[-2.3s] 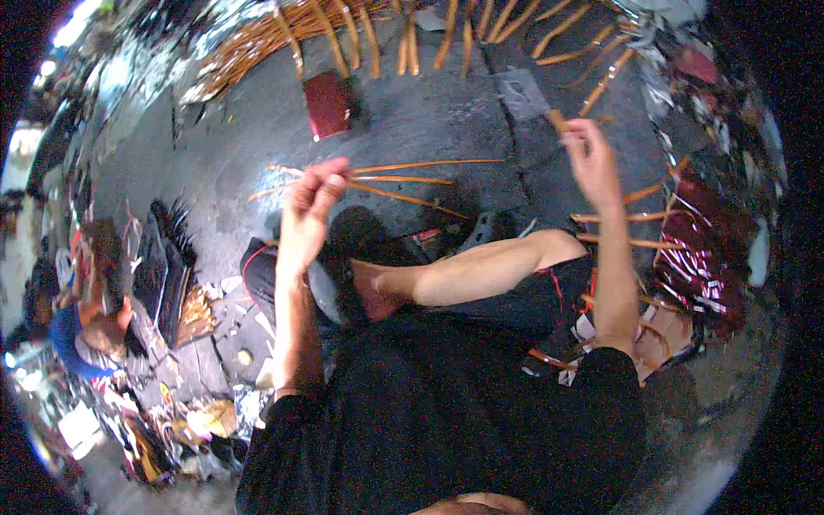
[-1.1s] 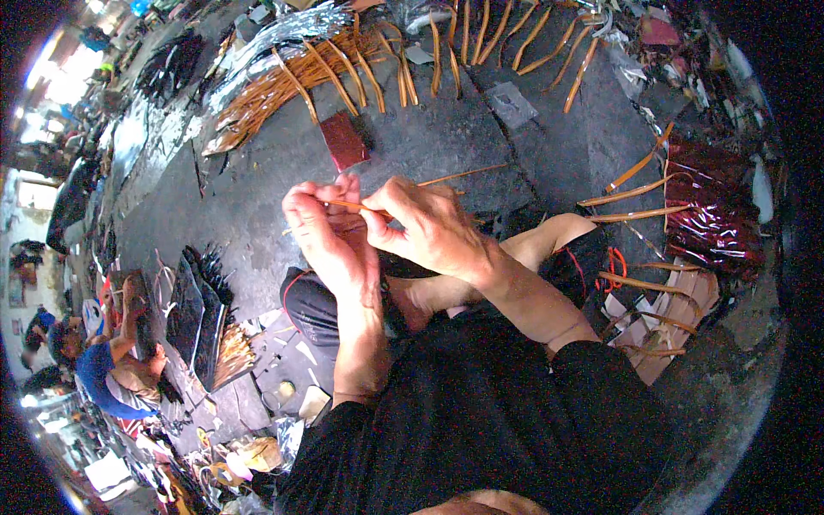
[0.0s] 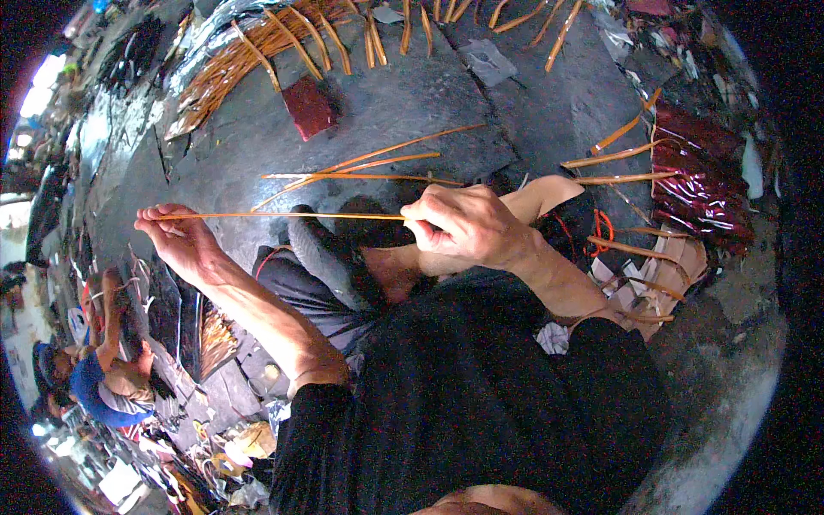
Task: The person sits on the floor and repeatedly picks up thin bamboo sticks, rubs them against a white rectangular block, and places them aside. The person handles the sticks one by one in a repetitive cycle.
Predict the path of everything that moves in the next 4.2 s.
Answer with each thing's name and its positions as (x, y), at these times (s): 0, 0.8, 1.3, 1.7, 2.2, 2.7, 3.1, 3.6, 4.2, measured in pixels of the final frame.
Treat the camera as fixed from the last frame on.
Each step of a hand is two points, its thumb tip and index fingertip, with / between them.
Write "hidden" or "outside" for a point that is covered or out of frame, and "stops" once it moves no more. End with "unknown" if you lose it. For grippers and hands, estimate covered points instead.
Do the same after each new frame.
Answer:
thin orange-brown strip: (303, 215) (334, 187) (342, 173) stops
thin orange-brown strip: (563, 35) (563, 35) (563, 35) (577, 18) (442, 131) (375, 171) (345, 178) (316, 184) (317, 194)
left hand: (137, 229)/(143, 219) (150, 213)/(159, 202) (225, 201)/(222, 195) (252, 194)/(251, 185) (418, 140)/(420, 132) (339, 169)/(345, 153) (305, 172)/(316, 164) (201, 200)/(206, 188) (146, 222)/(152, 208)
right hand: (418, 219)/(416, 215) (466, 190)/(460, 176) (549, 75)/(544, 61) (557, 68)/(553, 63) (436, 149)/(432, 120) (372, 179)/(370, 154) (365, 186)/(372, 174) (402, 188)/(401, 178) (447, 201)/(450, 191)

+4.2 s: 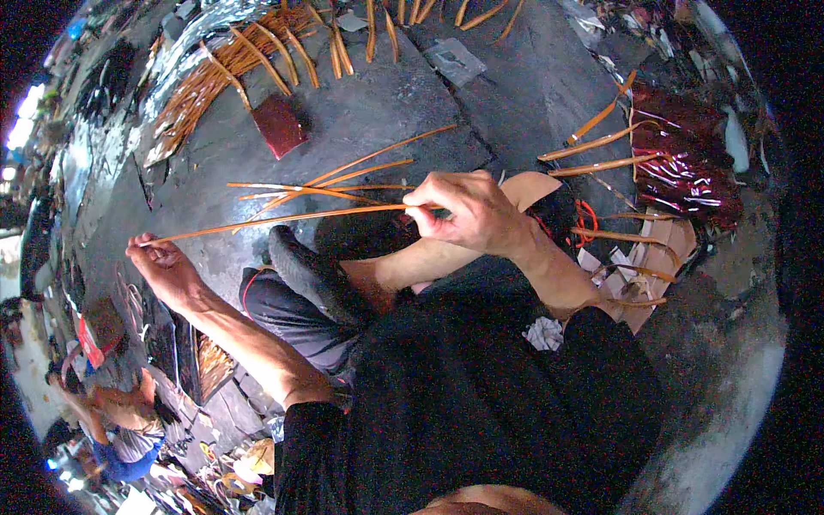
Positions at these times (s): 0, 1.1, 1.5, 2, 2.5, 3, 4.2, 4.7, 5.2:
thin orange-brown strip: (290, 218) (348, 181) (348, 181) hidden hidden hidden hidden hidden hidden
thin orange-brown strip: (512, 19) (512, 19) (526, 13) (376, 185) (323, 196) (295, 204) (297, 212) (296, 212) (308, 214)
left hand: (131, 258)/(135, 244) (212, 231)/(210, 223) (251, 197)/(250, 186) (369, 173)/(375, 166) (302, 197)/(300, 178) (259, 208)/(269, 199) (149, 254)/(151, 241) (144, 256)/(148, 243) (148, 267)/(154, 255)
right hand: (417, 214)/(419, 205) (495, 52)/(490, 35) (508, 48)/(509, 45) (388, 189)/(375, 157) (328, 202)/(320, 185) (308, 210)/(310, 198) (410, 205)/(409, 197) (421, 197)/(426, 187) (428, 201)/(437, 187)

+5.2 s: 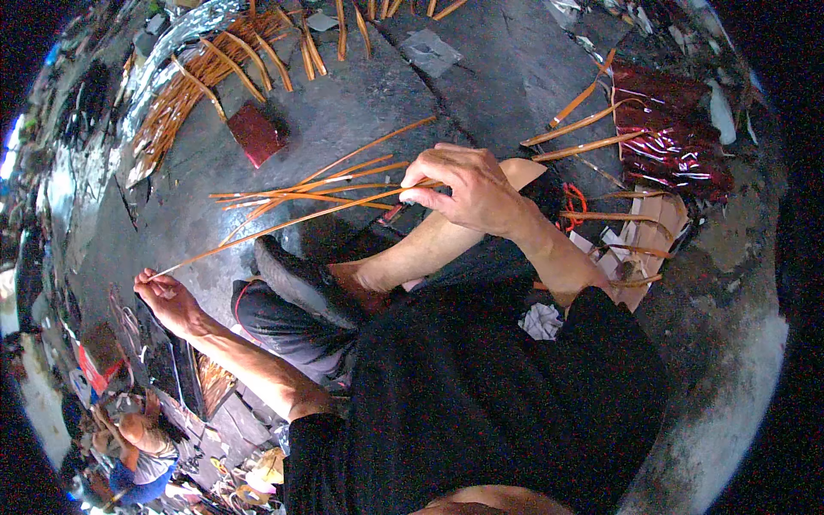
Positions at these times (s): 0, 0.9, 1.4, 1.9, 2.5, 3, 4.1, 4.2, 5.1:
thin orange-brown strip: (290, 223) (307, 221) (357, 211) (353, 210) (360, 171) (357, 149) stops
thin orange-brown strip: (449, 9) (449, 9) (449, 9) (449, 9) (449, 9) (449, 9) (383, 140) (362, 156) (272, 208)
left hand: (138, 291)/(142, 278) (175, 273)/(159, 261) (355, 221)/(354, 207) (352, 219)/(348, 209) (277, 220)/(274, 215) (258, 228)/(246, 213) (365, 139)/(364, 125) (336, 144)/(342, 139) (236, 209)/(247, 193)
right hand: (409, 199)/(418, 185) (365, 214)/(371, 204) (383, 220)/(376, 190) (388, 213)/(386, 191) (446, 139)/(451, 132) (458, 39)/(459, 30) (401, 142)/(395, 130) (364, 164)/(360, 142) (299, 205)/(298, 191)

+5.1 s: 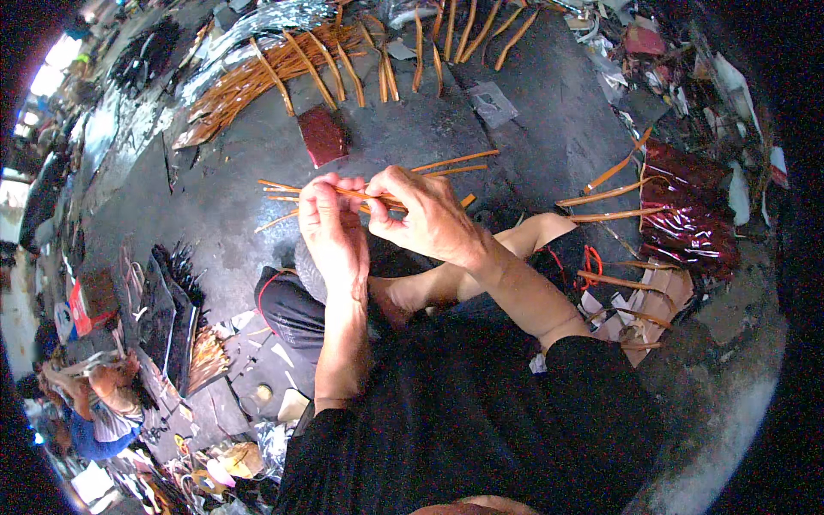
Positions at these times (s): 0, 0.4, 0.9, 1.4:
thin orange-brown strip: (364, 197) (354, 195) (330, 205) (337, 211)
left hand: (315, 191)/(328, 180) (269, 187)/(275, 172) (206, 201)/(215, 188) (177, 221)/(184, 207)
right hand: (375, 205)/(380, 192) (411, 207)/(413, 193) (444, 215)/(446, 207) (467, 219)/(471, 208)

